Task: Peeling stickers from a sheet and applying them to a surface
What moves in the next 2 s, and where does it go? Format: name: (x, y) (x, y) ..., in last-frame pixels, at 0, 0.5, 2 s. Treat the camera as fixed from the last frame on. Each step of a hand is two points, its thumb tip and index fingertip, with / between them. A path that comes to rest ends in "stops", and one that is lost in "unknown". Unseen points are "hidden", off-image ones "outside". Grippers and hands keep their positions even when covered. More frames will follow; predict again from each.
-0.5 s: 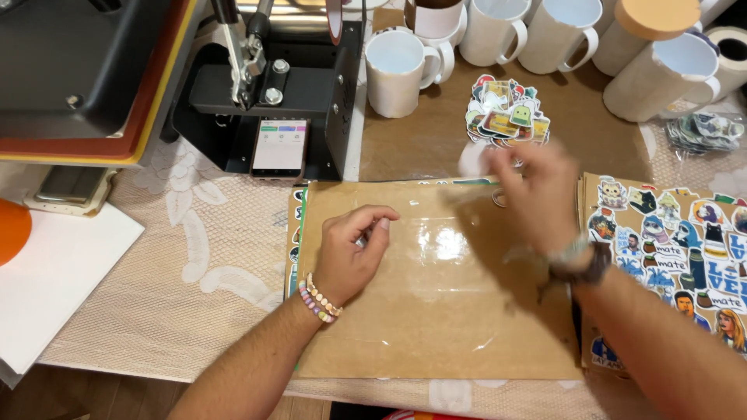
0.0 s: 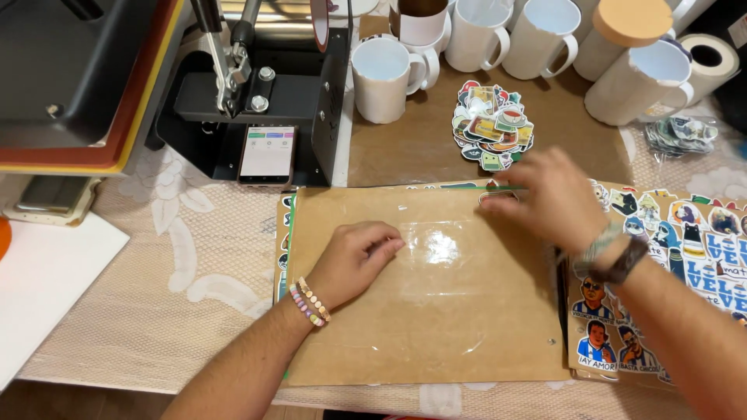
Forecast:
small white-backed sticker: (486, 203) (521, 175) (421, 246)
left hand: (399, 239)/(402, 241) (407, 250)/(394, 260) (398, 248)/(401, 247)
right hand: (485, 203)/(498, 180) (526, 164)/(537, 168) (427, 253)/(428, 268)

